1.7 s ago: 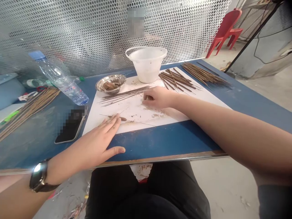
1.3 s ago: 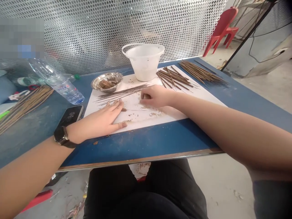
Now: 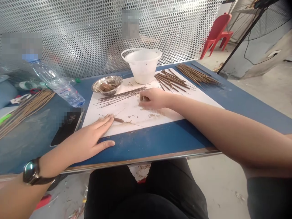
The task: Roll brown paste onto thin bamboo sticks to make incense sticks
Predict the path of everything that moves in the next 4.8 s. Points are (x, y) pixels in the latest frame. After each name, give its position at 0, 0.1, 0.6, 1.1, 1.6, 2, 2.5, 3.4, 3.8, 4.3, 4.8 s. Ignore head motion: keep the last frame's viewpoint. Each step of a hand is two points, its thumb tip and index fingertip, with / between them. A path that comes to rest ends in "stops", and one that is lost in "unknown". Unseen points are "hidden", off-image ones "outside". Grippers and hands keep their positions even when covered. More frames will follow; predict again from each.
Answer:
thin bamboo stick with brown paste: (120, 120) (119, 122) (124, 113) (120, 122) (124, 115) (121, 121) (124, 118) (123, 121) (127, 117) (122, 124) (129, 116)
left hand: (114, 142)/(115, 117) (113, 146)/(114, 119) (122, 127)/(120, 105) (114, 147)/(116, 119) (124, 135)/(121, 109) (116, 150)/(117, 117) (120, 142)/(121, 113) (117, 146)/(121, 117) (124, 136)/(125, 109) (112, 154)/(118, 121) (131, 129)/(129, 105)

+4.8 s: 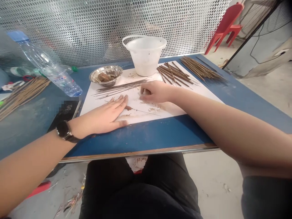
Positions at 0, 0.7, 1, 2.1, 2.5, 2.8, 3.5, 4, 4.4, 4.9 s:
thin bamboo stick with brown paste: (128, 108) (127, 112) (129, 109) (124, 115) (129, 107) (131, 105) (135, 103) (130, 107) (128, 103) (130, 102)
left hand: (130, 122)/(129, 98) (125, 135)/(127, 105) (130, 128)/(127, 102) (122, 138)/(121, 110) (132, 118)/(128, 96) (135, 113)/(129, 93) unknown
right hand: (141, 98)/(143, 95) (142, 99)/(143, 96) (141, 99)/(143, 96) (144, 92)/(146, 97) (144, 90)/(146, 95) (140, 92)/(148, 96) (139, 101)/(141, 102) (106, 137)/(118, 110) (105, 120)/(117, 100) (98, 118)/(114, 99)

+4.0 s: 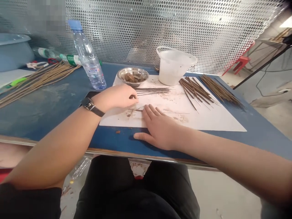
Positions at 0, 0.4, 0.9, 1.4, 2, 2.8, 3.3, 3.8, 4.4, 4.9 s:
thin bamboo stick with brown paste: (156, 111) (153, 106) (155, 106) (153, 105) (154, 105) (157, 109) (157, 108) (158, 109) (162, 113) (162, 112)
right hand: (131, 135)/(139, 110) (131, 118)/(138, 100) (123, 114)/(136, 99) (123, 116)/(134, 100) (125, 118)/(134, 101) (124, 123)/(136, 105) (124, 124)/(136, 104) (127, 125)/(137, 105) (127, 130)/(138, 109) (128, 127)/(140, 107)

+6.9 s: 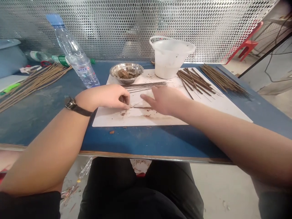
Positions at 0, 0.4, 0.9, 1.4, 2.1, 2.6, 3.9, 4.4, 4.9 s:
thin bamboo stick with brown paste: (154, 108) (158, 109) (149, 102) (153, 109) (150, 104) (149, 99) (155, 104) (158, 105) (156, 102)
left hand: (129, 108)/(126, 108) (127, 109)/(124, 111) (118, 104)/(116, 105) (123, 100)/(121, 102) (146, 93)/(143, 91) (162, 104)/(152, 91) (167, 117)/(160, 93) (170, 116)/(163, 94) (173, 109)/(162, 90)
right hand: (138, 96)/(151, 95) (161, 112)/(171, 110) (140, 106)/(145, 100) (113, 134)/(128, 109) (154, 71)/(159, 84) (166, 66)/(169, 78) (163, 78)/(163, 83) stops

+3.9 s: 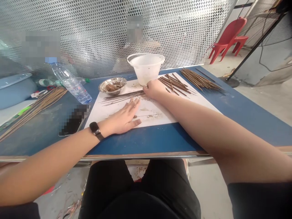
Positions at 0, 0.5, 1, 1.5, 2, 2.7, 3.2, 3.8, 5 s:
left hand: (143, 120)/(141, 100) (146, 119)/(143, 101) (147, 113)/(143, 97) (149, 114)/(145, 97) (148, 119)/(144, 100) (148, 115)/(143, 98) (146, 121)/(142, 101) (143, 119)/(140, 100) (145, 122)/(138, 104)

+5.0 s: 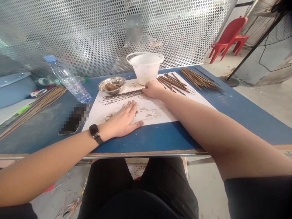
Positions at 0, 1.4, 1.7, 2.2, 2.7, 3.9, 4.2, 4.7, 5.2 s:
thin bamboo stick with brown paste: (136, 112) (135, 109) (134, 106) (134, 106) (133, 111) stops
left hand: (144, 121)/(137, 103) (147, 116)/(138, 97) (132, 91)/(133, 90) (115, 82)/(117, 90) (102, 77)/(111, 89) (115, 83)/(117, 93) (110, 81)/(115, 91) (110, 80)/(117, 91) (110, 79)/(121, 96)
right hand: (143, 90)/(145, 92) (144, 91)/(148, 94) (145, 91)/(149, 94) (132, 92)/(134, 95) (104, 129)/(122, 110) (103, 118)/(120, 102) (104, 114)/(122, 101) (104, 115)/(120, 100) (106, 114)/(119, 98)

